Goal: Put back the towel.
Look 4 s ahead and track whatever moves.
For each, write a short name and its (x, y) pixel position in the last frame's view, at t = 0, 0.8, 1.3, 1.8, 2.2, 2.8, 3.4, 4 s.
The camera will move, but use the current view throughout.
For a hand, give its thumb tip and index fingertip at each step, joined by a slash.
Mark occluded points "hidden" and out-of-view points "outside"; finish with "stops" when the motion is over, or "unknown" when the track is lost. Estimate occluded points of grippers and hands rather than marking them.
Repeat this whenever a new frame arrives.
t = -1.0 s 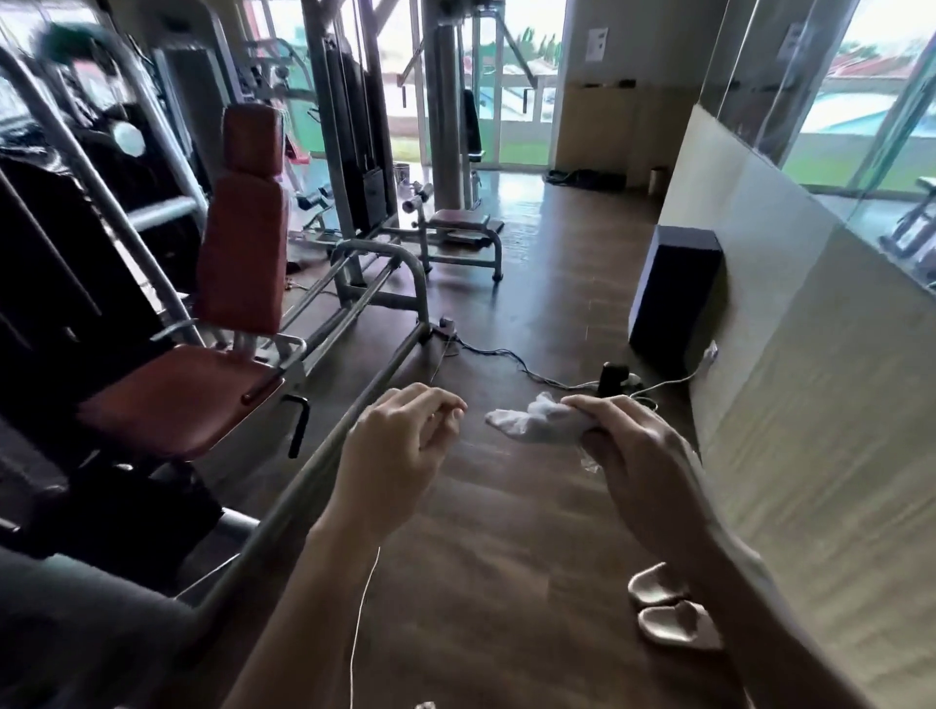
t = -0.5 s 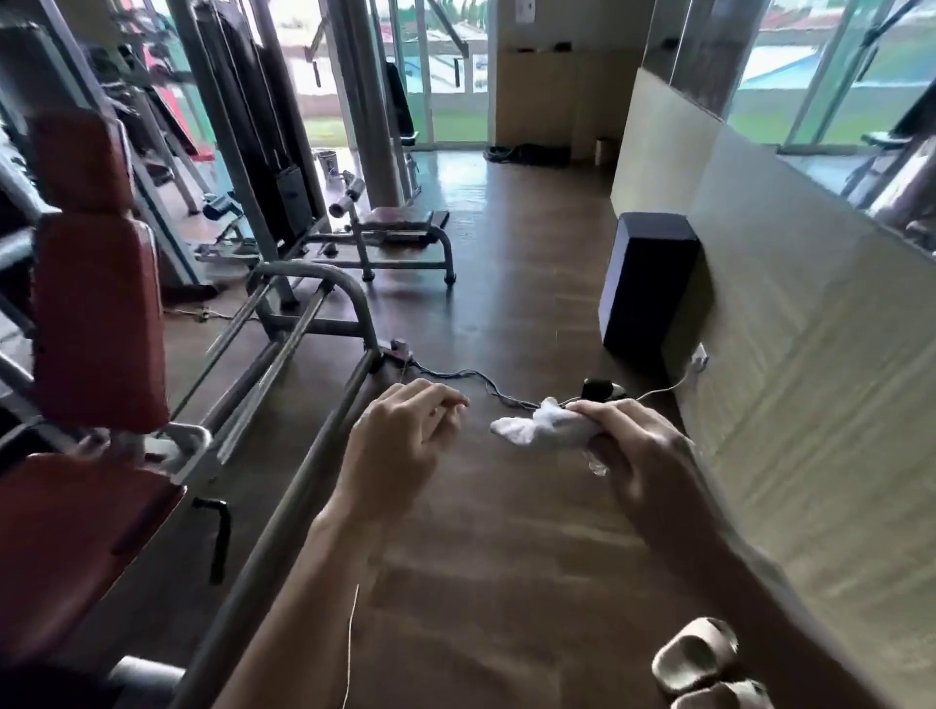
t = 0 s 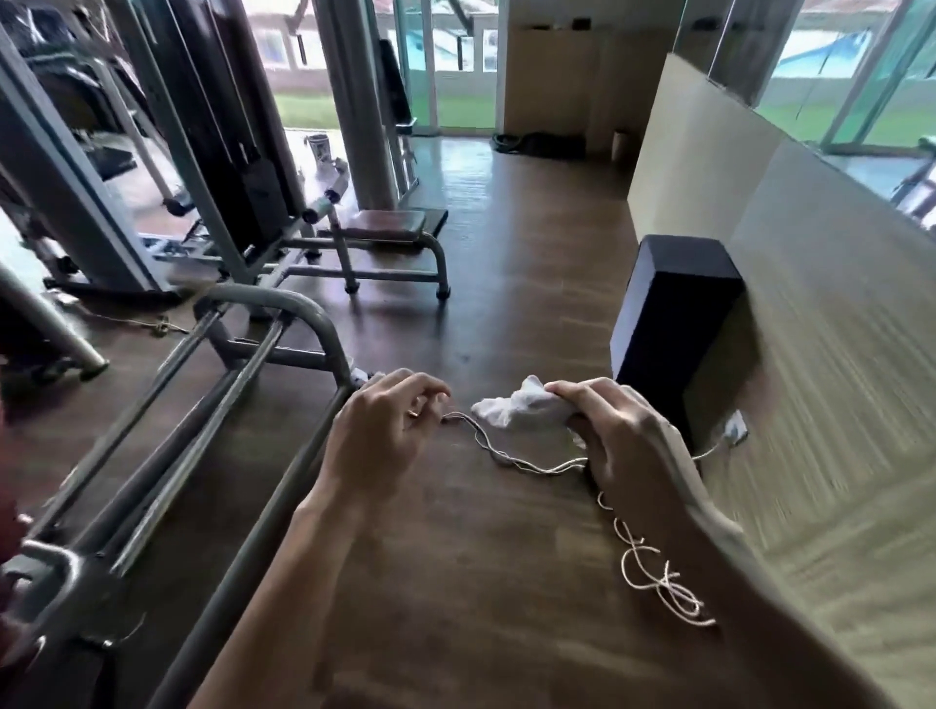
small light gray towel: (526, 408) (530, 178) (547, 126) (567, 106) (625, 94) (674, 140) (675, 196) (667, 247)
left hand: (442, 397)/(446, 400) (507, 180)/(509, 177) (540, 126)/(539, 123) (566, 97)/(565, 91) (618, 78)/(618, 76) (665, 135)/(666, 139) (682, 187)/(683, 182) (669, 238)/(683, 236)
right hand: (569, 420)/(551, 387) (546, 188)/(542, 171) (553, 131)/(551, 117) (573, 109)/(582, 106) (637, 96)/(644, 86) (694, 132)/(697, 134) (697, 199)/(696, 201) (667, 260)/(681, 258)

